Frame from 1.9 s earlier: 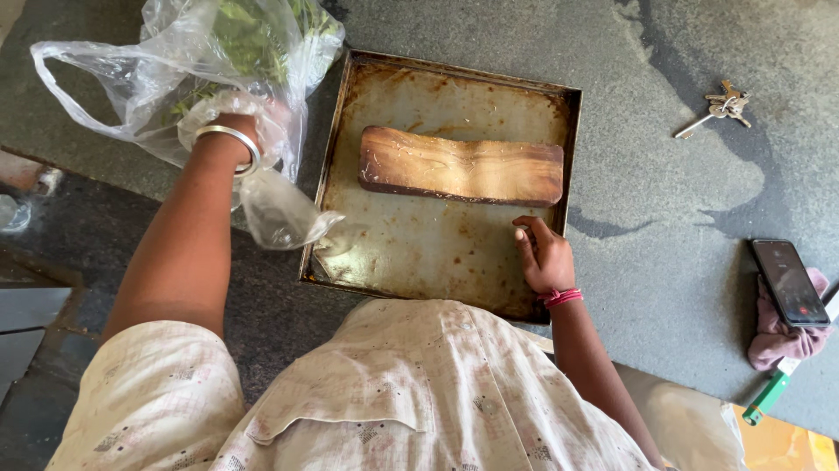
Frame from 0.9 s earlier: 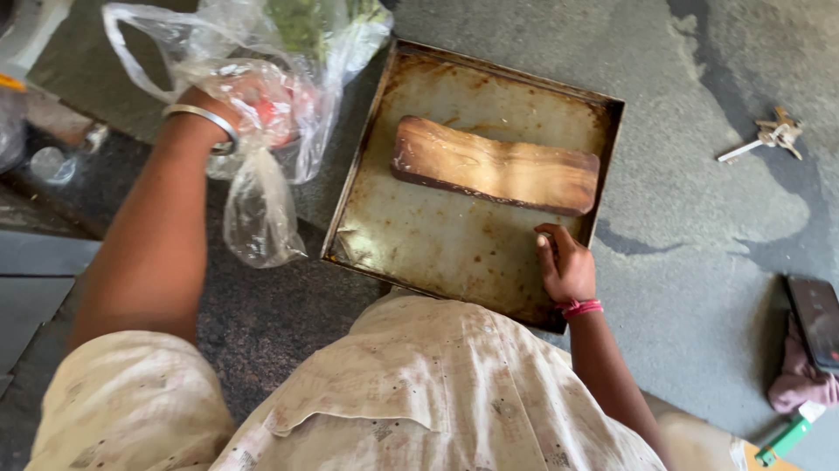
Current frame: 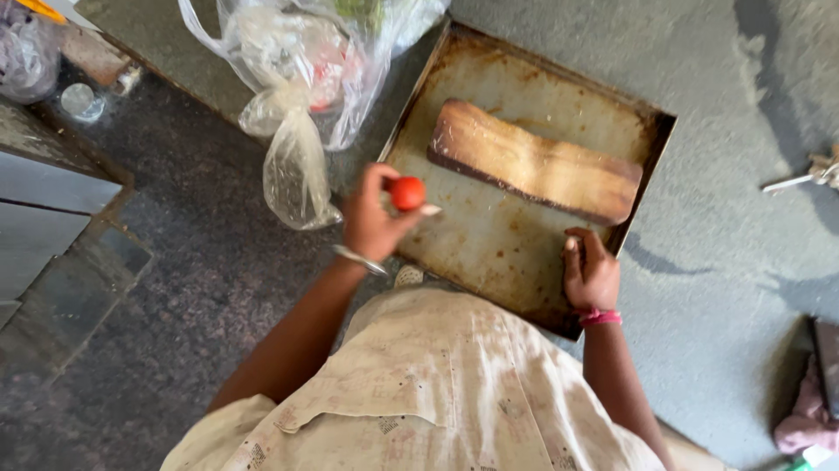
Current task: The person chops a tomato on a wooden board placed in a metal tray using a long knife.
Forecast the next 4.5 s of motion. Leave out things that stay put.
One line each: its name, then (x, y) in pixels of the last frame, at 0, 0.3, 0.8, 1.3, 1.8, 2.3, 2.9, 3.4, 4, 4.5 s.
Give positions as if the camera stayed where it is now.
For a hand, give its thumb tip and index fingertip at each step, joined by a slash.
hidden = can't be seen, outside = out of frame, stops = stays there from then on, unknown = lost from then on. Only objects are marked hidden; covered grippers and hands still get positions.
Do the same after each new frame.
red tomato: (408, 194) (466, 234) (443, 242) (441, 241) (439, 244) (459, 250) (470, 253) (467, 255) (475, 253) (469, 224)
long knife with green handle: (800, 466) (800, 466) (800, 466) (800, 466) (800, 466) (800, 466) (820, 447) outside (618, 265) (417, 191)
left hand: (433, 208)/(396, 176) (482, 255)/(460, 216) (456, 254)/(441, 224) (438, 252)/(439, 229) (434, 255)/(438, 232) (455, 263)/(464, 238) (460, 263)/(474, 243) (458, 262)/(471, 244) (480, 271)/(470, 234) (467, 254)/(466, 209)
right hand: (570, 238)/(569, 232) (557, 234)/(557, 229) (560, 235)/(559, 232) (503, 247)/(508, 232) (547, 295)/(548, 292) (617, 440)/(615, 432) (789, 460)/(837, 468) outside (599, 311)/(606, 302) (499, 286)/(512, 269)

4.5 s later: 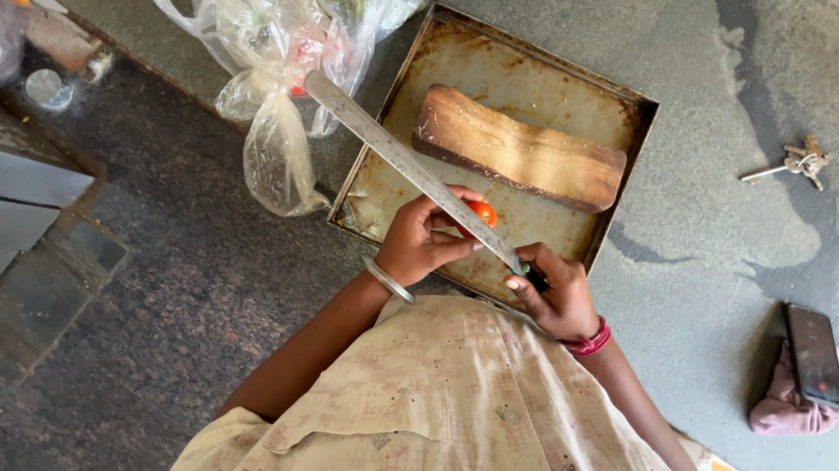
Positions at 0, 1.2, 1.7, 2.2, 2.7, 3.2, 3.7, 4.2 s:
red tomato: (478, 216) (465, 211) (464, 210) (466, 207) (463, 200) (450, 187) (458, 196) (490, 224)
long knife with green handle: (422, 179) (417, 209) (430, 214) (449, 222) (482, 240) (500, 248) (493, 247) (480, 235)
left hand: (475, 247)/(475, 200) (463, 243)/(463, 193) (464, 242)/(461, 191) (464, 241)/(464, 190) (459, 231)/(456, 181) (453, 219)/(441, 172) (456, 228)/(447, 178) (482, 252)/(480, 206)
right hand: (507, 280)/(520, 262) (514, 285)/(524, 263) (523, 287)/(533, 265) (540, 295)/(550, 273) (560, 313)/(572, 293) (572, 324)/(583, 304) (569, 323)/(579, 303) (560, 309)/(573, 288)

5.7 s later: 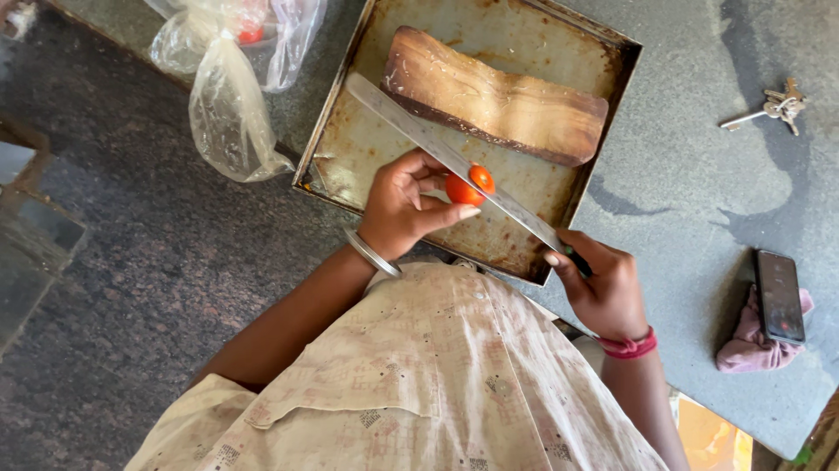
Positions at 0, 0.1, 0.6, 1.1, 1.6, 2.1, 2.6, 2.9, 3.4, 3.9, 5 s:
red tomato: (467, 186) (462, 180) (458, 177) (475, 187) (510, 197) (576, 209) (490, 166) (464, 103) (469, 94) stops
long knife with green handle: (465, 170) (457, 157) (457, 154) (466, 183) (530, 216) (653, 221) (588, 147) (506, 99) (487, 58) (475, 46) (457, 60)
left hand: (466, 212)/(458, 168) (459, 208)/(454, 164) (451, 199)/(456, 154) (454, 198)/(469, 165) (488, 190)/(512, 185) (554, 191)/(585, 194) (486, 185)/(491, 143) (465, 123)/(456, 89) (469, 107)/(462, 77) stops
right hand: (548, 254)/(560, 235) (543, 251)/(539, 240) (532, 253)/(514, 255) (544, 265)/(550, 252) (596, 295)/(606, 284) (662, 300)/(662, 292) (590, 245)/(571, 245) (519, 190)/(511, 203) (489, 151)/(497, 144) (481, 147)/(495, 141) (471, 158)/(486, 149)

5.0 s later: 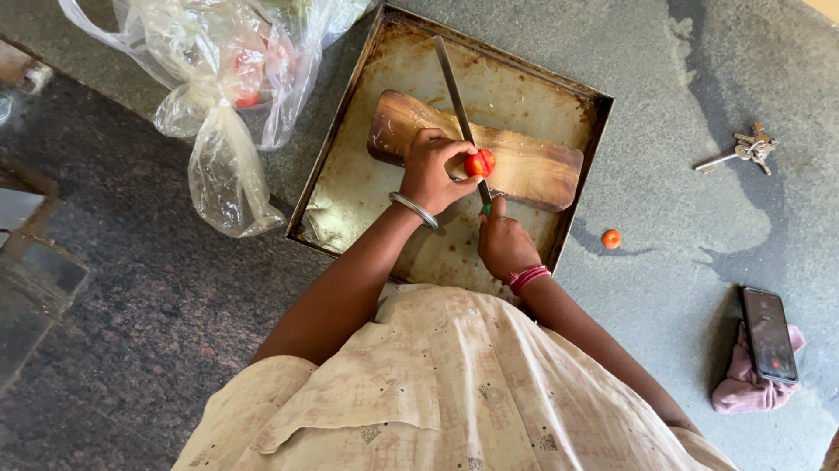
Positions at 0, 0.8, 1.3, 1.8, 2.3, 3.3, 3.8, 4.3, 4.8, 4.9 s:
red tomato: (480, 164) (482, 171) (478, 175) (470, 173) (455, 187) (457, 190) (457, 175) (437, 178) stops
long knife with green handle: (464, 131) (468, 133) (472, 150) (472, 156) (468, 157) (470, 156) (471, 153) (475, 154) (473, 162) (477, 165)
wooden cutting board: (475, 149) (475, 149) (475, 149) (475, 149) (475, 149) (475, 149) (475, 149) (475, 160) (468, 171) (475, 179)
left hand: (477, 179)/(473, 152) (478, 178)/(473, 152) (478, 173)/(471, 151) (473, 177)/(465, 155) (468, 184)/(466, 163) (467, 191)/(460, 170) (472, 182)/(464, 150) (440, 153)/(433, 103) (412, 209)/(410, 120) (416, 221)/(405, 137)
right hand: (482, 220)/(495, 210) (484, 230)/(496, 220) (495, 248)/(506, 237) (496, 242)/(507, 230) (496, 239)/(504, 227) (496, 239)/(505, 229) (494, 239)/(504, 227) (497, 238)/(508, 229) (498, 244)/(506, 235) (500, 245)/(507, 237)

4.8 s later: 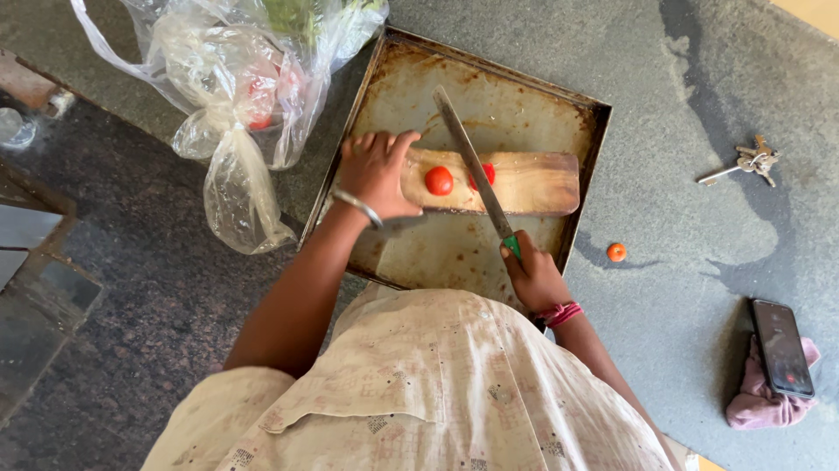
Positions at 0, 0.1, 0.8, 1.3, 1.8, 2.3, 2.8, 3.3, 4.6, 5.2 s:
red tomato: (439, 181) (439, 181) (433, 193) (417, 197) (407, 200) (404, 197) (407, 194) (407, 200) (410, 197) (412, 204)
long knife with green handle: (477, 173) (481, 175) (452, 163) (443, 147) (433, 143) (433, 154) (452, 198) (441, 185) (448, 202) (430, 140)
left hand: (419, 218)/(416, 135) (423, 231)/(411, 150) (449, 211)/(440, 190) (445, 211)/(439, 188) (448, 215)/(440, 186) (447, 213)/(439, 185) (443, 212)/(435, 184) (441, 214)/(435, 189) stops
right hand: (503, 251)/(511, 242) (505, 252)/(512, 244) (481, 245)/(482, 234) (471, 227)/(478, 221) (464, 221)/(474, 214) (466, 230)/(478, 226) (486, 265)/(499, 260) (473, 257)/(487, 250) (485, 276)/(497, 271) (460, 224)/(473, 217)

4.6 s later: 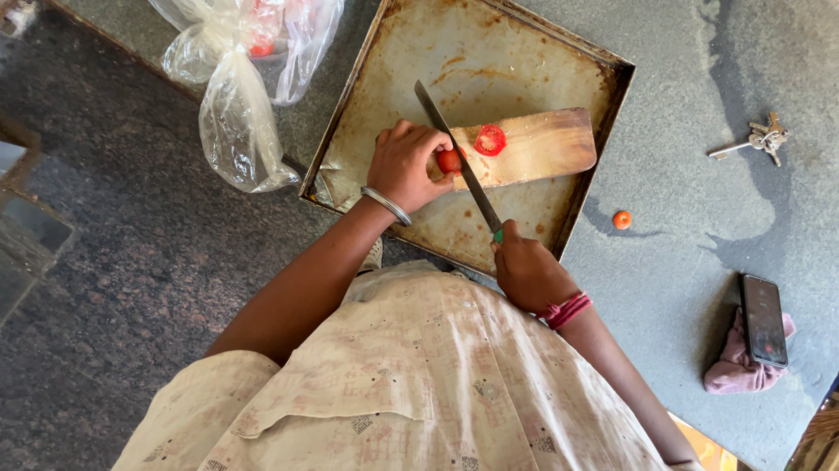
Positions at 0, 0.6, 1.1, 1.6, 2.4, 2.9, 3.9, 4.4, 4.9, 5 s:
long knife with green handle: (461, 164) (449, 92) (445, 118) (446, 145) (444, 104) (442, 99) (450, 151) (437, 133) (506, 124) (499, 131)
right hand: (495, 247)/(507, 242) (473, 190)/(487, 183) (470, 206)/(484, 199) (473, 230)/(483, 222) (467, 193)/(480, 188) (464, 187)/(476, 180) (483, 237)/(497, 231) (471, 217)/(483, 209) (506, 213)/(510, 216) (504, 220)/(512, 217)

